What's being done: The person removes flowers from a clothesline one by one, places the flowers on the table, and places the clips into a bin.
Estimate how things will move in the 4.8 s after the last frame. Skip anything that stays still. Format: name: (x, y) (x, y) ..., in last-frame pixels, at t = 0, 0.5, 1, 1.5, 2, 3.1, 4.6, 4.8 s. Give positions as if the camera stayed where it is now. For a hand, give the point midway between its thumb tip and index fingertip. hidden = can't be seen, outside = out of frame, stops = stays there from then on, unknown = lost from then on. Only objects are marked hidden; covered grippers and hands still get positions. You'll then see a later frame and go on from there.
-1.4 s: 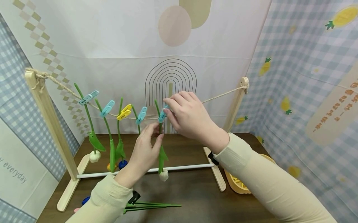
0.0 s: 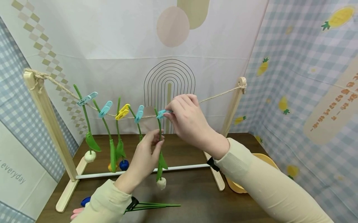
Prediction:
white tulip: (161, 152) (159, 155) (153, 161) (145, 163) (145, 164) (125, 181) (127, 195) (130, 194)
light blue clothespin: (163, 113) (164, 112) (166, 115) (175, 126) (182, 133) (200, 150) (236, 162) (235, 162)
left hand: (165, 136) (163, 141) (159, 146) (154, 152) (154, 155) (153, 175) (149, 200) (150, 201)
right hand: (167, 113) (170, 111) (171, 115) (179, 126) (184, 134) (201, 150) (237, 160) (237, 161)

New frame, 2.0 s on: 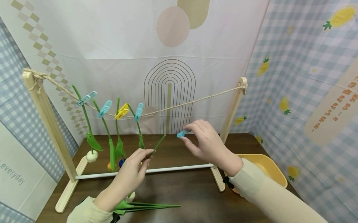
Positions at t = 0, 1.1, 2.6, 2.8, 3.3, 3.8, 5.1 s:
white tulip: (145, 165) (125, 182) (127, 195) (129, 194) (133, 196) stops
light blue clothespin: (182, 134) (200, 151) (236, 163) (236, 163) (234, 176) (234, 176) hidden
left hand: (154, 155) (153, 176) (149, 201) (150, 202) (154, 187) (146, 156) (144, 125)
right hand: (184, 134) (202, 150) (238, 161) (237, 161) (230, 158) (199, 143) (140, 107)

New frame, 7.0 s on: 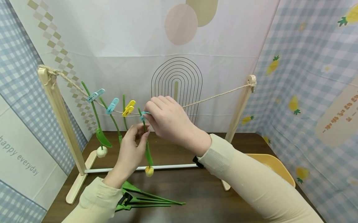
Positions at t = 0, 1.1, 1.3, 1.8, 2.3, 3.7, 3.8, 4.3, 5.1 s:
yellow tulip: (147, 142) (141, 154) (138, 155) (138, 156) (136, 168) (131, 193) (131, 193) (135, 191) (115, 187)
light blue clothespin: (145, 115) (155, 122) (162, 127) (180, 136) (198, 145) (247, 163) (247, 164) (246, 165) (243, 181)
left hand: (150, 130) (146, 139) (145, 142) (151, 152) (156, 165) (153, 190) (152, 193) (150, 194) (152, 176)
right hand: (150, 114) (159, 122) (165, 128) (181, 135) (200, 144) (249, 162) (248, 162) (248, 163) (236, 158)

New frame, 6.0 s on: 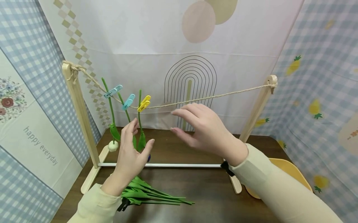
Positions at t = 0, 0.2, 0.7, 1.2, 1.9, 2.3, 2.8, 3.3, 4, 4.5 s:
dark blue tulip: (141, 130) (141, 130) (141, 130) (142, 137) (141, 138) (142, 139) (143, 147) (140, 149) (140, 152) (141, 164)
yellow clothespin: (144, 103) (144, 103) (143, 104) (143, 108) (142, 111) (144, 110) (148, 105) (158, 98) (190, 129) (220, 146)
left hand: (147, 130) (146, 127) (144, 126) (144, 127) (145, 128) (146, 130) (146, 135) (145, 140) (147, 149) (152, 160)
right hand: (174, 121) (162, 114) (147, 100) (148, 102) (147, 108) (150, 107) (156, 103) (164, 99) (195, 129) (225, 146)

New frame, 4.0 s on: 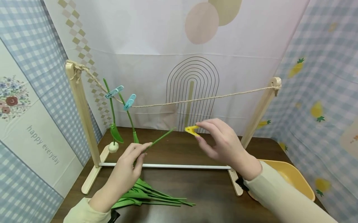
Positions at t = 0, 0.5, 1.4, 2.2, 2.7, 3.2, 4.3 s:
dark blue tulip: (143, 152) (143, 164) (143, 185) (139, 191) (138, 196) (143, 204) (143, 204)
yellow clothespin: (192, 130) (223, 148) (257, 165) (255, 171) hidden hidden hidden
left hand: (149, 149) (154, 161) (158, 183) (153, 192) (155, 190) (143, 146) (134, 121)
right hand: (198, 130) (227, 148) (257, 167) (259, 167) (240, 162) (191, 134) (132, 100)

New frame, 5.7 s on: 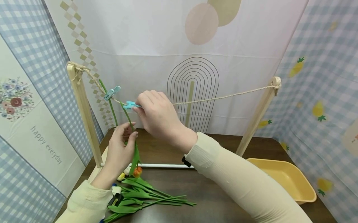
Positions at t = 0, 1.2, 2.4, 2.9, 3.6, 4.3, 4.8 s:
orange tulip: (135, 140) (136, 154) (127, 171) (132, 186) (131, 193) stops
light blue clothespin: (131, 105) (173, 124) (247, 160) (260, 166) (263, 171) (254, 174) hidden
left hand: (138, 128) (144, 143) (149, 167) (154, 186) (151, 195) (154, 185) (134, 151)
right hand: (138, 107) (178, 127) (251, 159) (262, 164) (264, 165) (263, 164) (230, 150)

